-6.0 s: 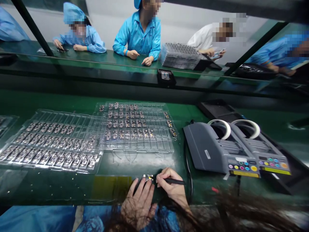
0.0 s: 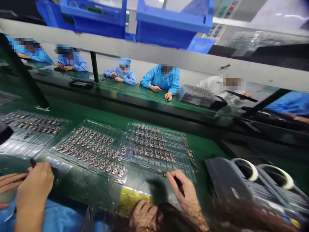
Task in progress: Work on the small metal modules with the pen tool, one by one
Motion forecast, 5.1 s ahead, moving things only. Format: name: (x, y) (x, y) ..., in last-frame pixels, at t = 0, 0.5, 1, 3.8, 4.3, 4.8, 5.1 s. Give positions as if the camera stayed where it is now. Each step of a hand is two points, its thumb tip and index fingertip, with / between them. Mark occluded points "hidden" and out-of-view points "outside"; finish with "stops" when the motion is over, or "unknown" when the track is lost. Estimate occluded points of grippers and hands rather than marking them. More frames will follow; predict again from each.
black pen tool: (179, 185) (185, 217) hidden (199, 218) (196, 218) stops
small metal module: (163, 173) (167, 200) (165, 200) hidden hidden (166, 211) (168, 210)
right hand: (165, 172)/(165, 181) (177, 208)/(175, 210) unknown

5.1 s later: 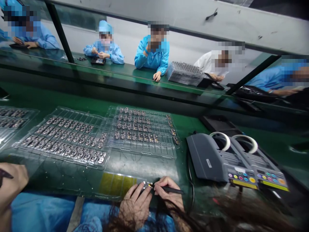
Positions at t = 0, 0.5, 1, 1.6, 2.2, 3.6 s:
black pen tool: (169, 189) (168, 189) (168, 189) (168, 189) (168, 189) (163, 191)
left hand: (149, 201)/(152, 194) (139, 202)/(149, 193) (143, 199)/(149, 192) (144, 200)/(149, 193) (146, 201)/(151, 193) (146, 198)/(152, 193)
right hand: (154, 184)/(158, 190) (153, 183)/(156, 189) (153, 182)/(156, 189) (154, 183)/(156, 189) (154, 184)/(157, 189) (156, 191)/(150, 184)

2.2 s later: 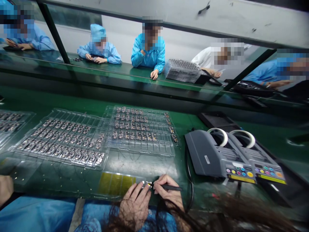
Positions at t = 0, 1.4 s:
right hand: (153, 182)/(156, 188) (156, 189)/(149, 182)

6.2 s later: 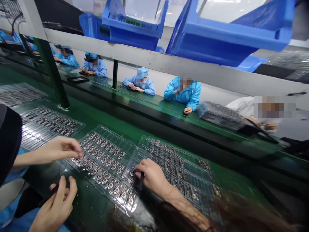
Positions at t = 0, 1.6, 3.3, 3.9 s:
black pen tool: (141, 181) outside outside outside
small metal module: (133, 173) outside outside outside
left hand: (80, 151)/(83, 156) outside outside outside
right hand: (137, 173)/(134, 173) outside outside outside

